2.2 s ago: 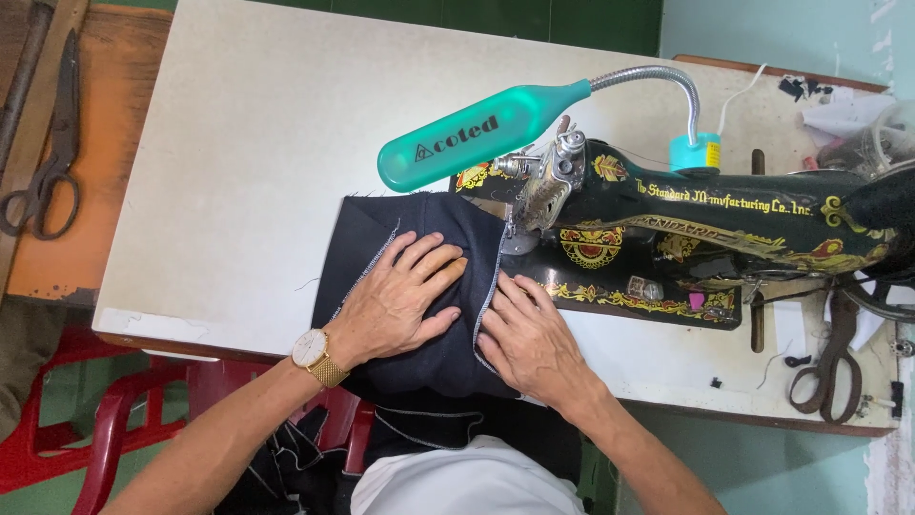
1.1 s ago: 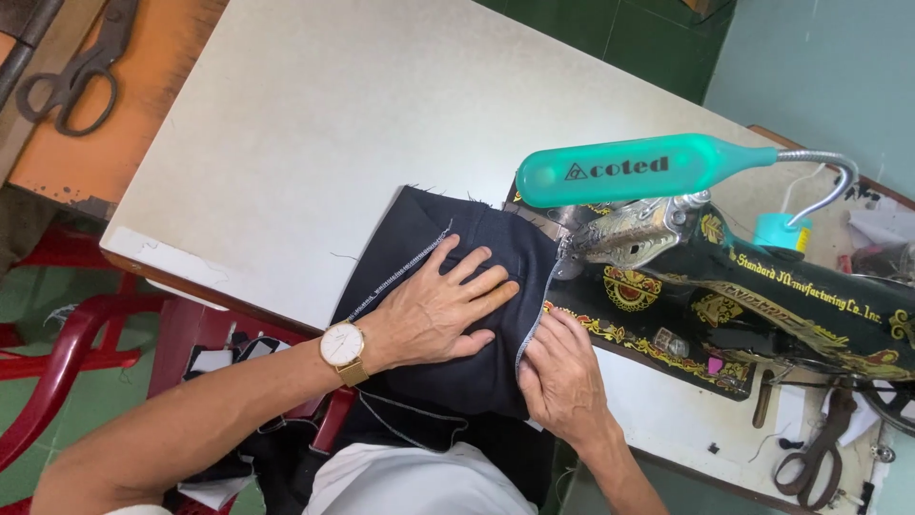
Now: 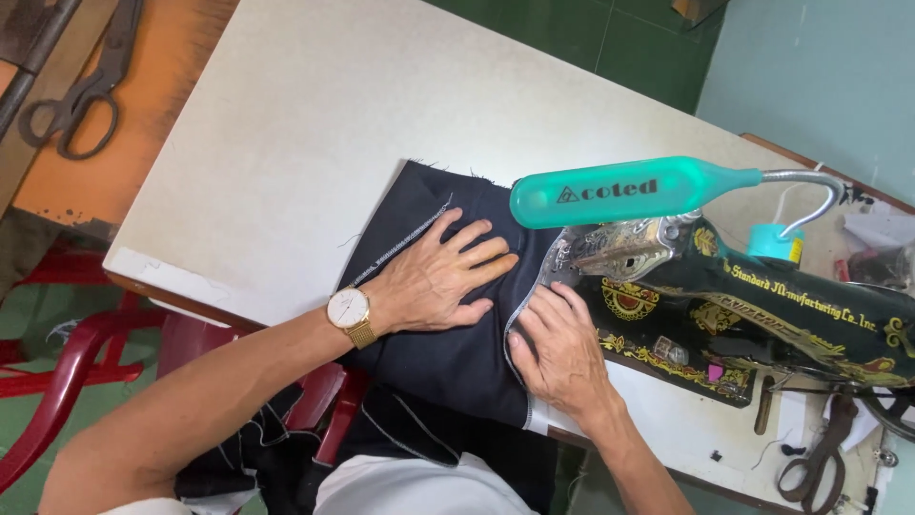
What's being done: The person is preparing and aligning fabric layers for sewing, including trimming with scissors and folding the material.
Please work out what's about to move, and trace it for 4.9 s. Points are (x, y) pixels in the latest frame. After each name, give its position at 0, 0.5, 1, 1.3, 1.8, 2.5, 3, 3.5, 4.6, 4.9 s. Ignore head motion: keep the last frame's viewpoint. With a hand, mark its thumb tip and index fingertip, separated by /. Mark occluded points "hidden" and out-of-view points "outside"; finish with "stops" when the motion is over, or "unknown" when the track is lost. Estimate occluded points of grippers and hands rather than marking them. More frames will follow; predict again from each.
dark navy fabric piece: (450, 293) (456, 298) (457, 300) (447, 311) (442, 313) (445, 312) (445, 311) (448, 310) (456, 306) (456, 306)
dark metal scissors: (825, 454) (825, 454) (825, 454) (825, 454) (825, 454) (825, 454) (825, 454) (825, 454) (809, 445) (808, 433)
left hand: (492, 305)/(513, 262) (489, 314)/(515, 270) (491, 315)/(513, 273) (481, 351)/(506, 301) (481, 360)/(503, 307) (483, 360)/(505, 308) (485, 358)/(502, 309) (485, 357)/(505, 309) (464, 352)/(494, 301) (464, 350)/(497, 301)
right hand: (508, 338)/(504, 306) (515, 347)/(510, 317) (552, 354)/(546, 333) (509, 339)/(504, 307) (516, 343)/(510, 312) (521, 341)/(509, 308) (522, 342)/(511, 311) (523, 343)/(510, 308) (799, 470)/(811, 466) (817, 464)/(812, 464)

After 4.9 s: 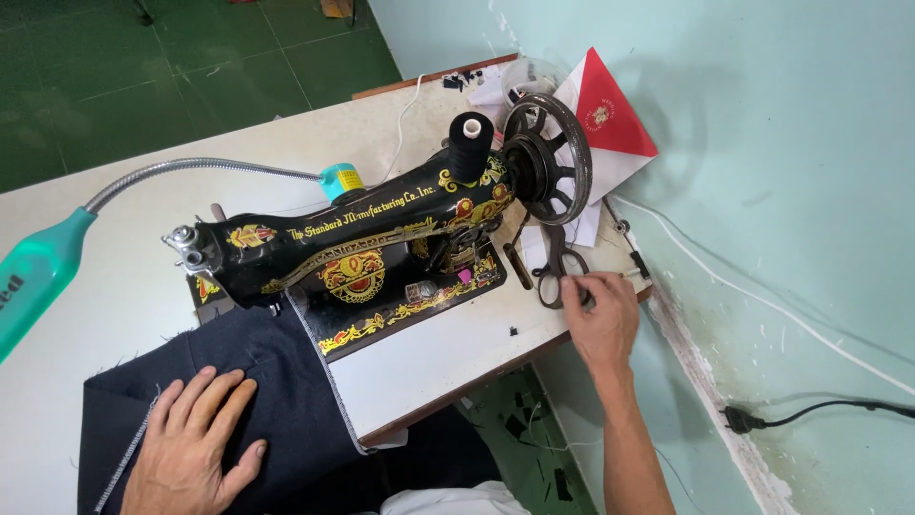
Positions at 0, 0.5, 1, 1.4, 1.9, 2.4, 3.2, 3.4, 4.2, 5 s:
thin metal pointed tool: hidden hidden hidden hidden (625, 264) (404, 373) (267, 414) (267, 414) (261, 416) (159, 433)
left hand: (262, 442)/(251, 380) (264, 442)/(252, 380) (265, 441)/(253, 380) (264, 441)/(254, 382) (262, 439)/(248, 385) (255, 443)/(240, 390) (259, 442)/(248, 388) (261, 440)/(250, 388) (269, 405)/(274, 393) (168, 431)/(190, 417)
right hand: (571, 279)/(576, 280) (592, 211)/(590, 212) (596, 206)/(607, 217) (590, 232)/(588, 227) (643, 299)/(632, 294) (436, 417)/(427, 403) (263, 392)/(255, 387) (272, 390)/(259, 386) (294, 381)/(272, 385) (291, 378)/(261, 386)

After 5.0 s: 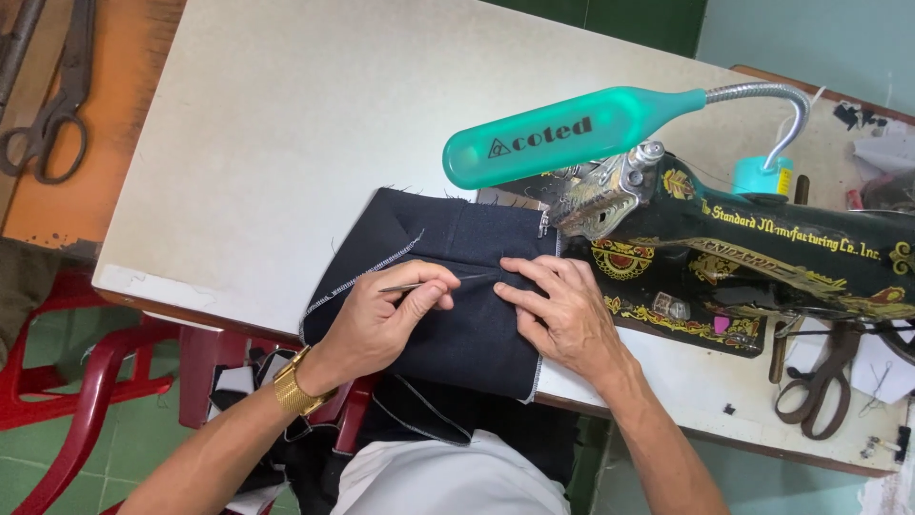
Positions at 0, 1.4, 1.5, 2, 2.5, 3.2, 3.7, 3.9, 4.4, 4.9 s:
thin metal pointed tool: (433, 283) (446, 258) (446, 252) (443, 253) (444, 262) (441, 274) (443, 289) (436, 281) (437, 276) (444, 268)
left hand: (440, 287)/(457, 287) (462, 261)/(470, 258) (464, 257)/(471, 255) (461, 259)/(467, 257) (466, 268)/(472, 266) (462, 277)/(469, 274) (465, 291)/(467, 291) (458, 284)/(464, 284) (457, 278)/(464, 276) (462, 270)/(470, 270)

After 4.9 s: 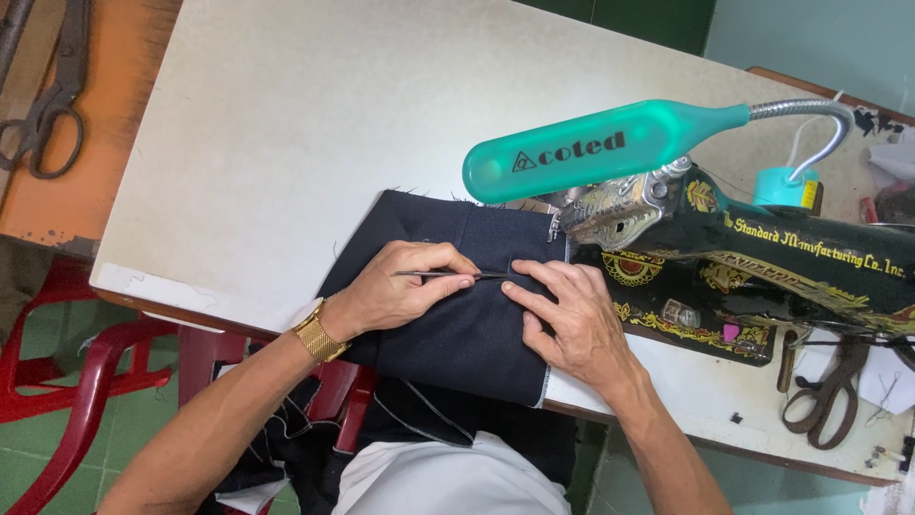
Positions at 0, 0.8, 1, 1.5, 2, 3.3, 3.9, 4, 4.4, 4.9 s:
dark navy fabric piece: (445, 298) (445, 298) (445, 298) (438, 299) (433, 278) (437, 277) stops
thin metal pointed tool: (453, 273) (352, 156) (312, 158) (308, 169) stops
left hand: (471, 276)/(479, 275) (365, 187)/(359, 168) (303, 174)/(297, 169) (488, 327)/(494, 287) (483, 285)/(492, 243) (488, 286)/(500, 245) (487, 283)/(502, 246) (486, 282)/(501, 246) (482, 289)/(491, 257) (490, 284)/(493, 256)
right hand: (527, 312)/(501, 287) (527, 314)/(503, 289) (528, 314)/(503, 288) (527, 312)/(501, 286) (519, 278)/(494, 243) (547, 274)/(545, 264) (517, 288)/(508, 247) (508, 293)/(519, 241) (489, 289)/(509, 254) (500, 295)/(506, 251)

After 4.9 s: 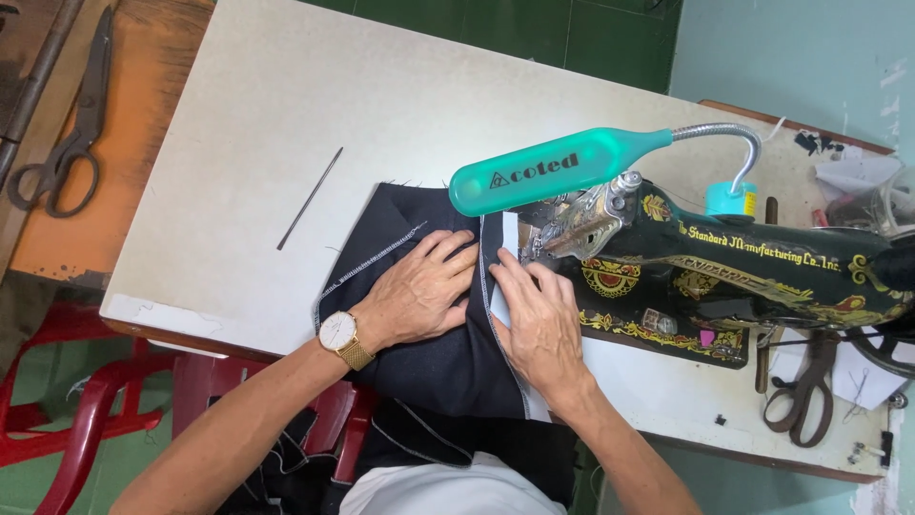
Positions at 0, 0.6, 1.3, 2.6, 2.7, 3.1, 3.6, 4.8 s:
dark navy fabric piece: (432, 300) (430, 301) (432, 300) (437, 302) (440, 301) (443, 304) (451, 299) (452, 298)
left hand: (479, 298)/(481, 272) (479, 261)/(467, 247) (472, 254)/(470, 228) (505, 312)/(506, 266) (508, 313)/(511, 267) (513, 314)/(518, 269) (520, 309)/(529, 264) (520, 305)/(531, 259)
right hand: (489, 308)/(492, 267) (474, 307)/(484, 262) (474, 303)/(480, 268) (547, 271)/(550, 270) (551, 278)/(552, 274) (588, 264)/(600, 295) (549, 253)/(564, 278) (541, 254)/(554, 263)

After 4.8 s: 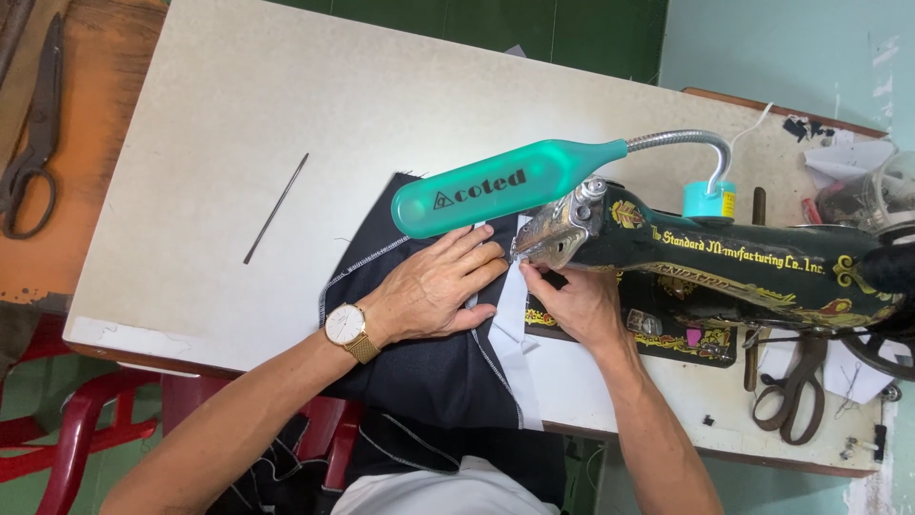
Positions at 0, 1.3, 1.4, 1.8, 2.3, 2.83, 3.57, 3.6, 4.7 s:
left hand: (498, 312)/(508, 263) (499, 312)/(507, 265) (499, 312)/(507, 266) (498, 311)/(507, 266) (493, 306)/(507, 266) (494, 301)/(507, 278) (495, 295)/(510, 277) (495, 294)/(511, 276) (485, 294)/(510, 278)
right hand: (518, 258)/(532, 266) (557, 176)/(559, 208) (557, 168)/(559, 202) (591, 256)/(589, 292) (752, 346)/(700, 352) (763, 341)/(708, 345) (760, 341)/(707, 345) (761, 341)/(707, 345) (764, 354)/(732, 357)

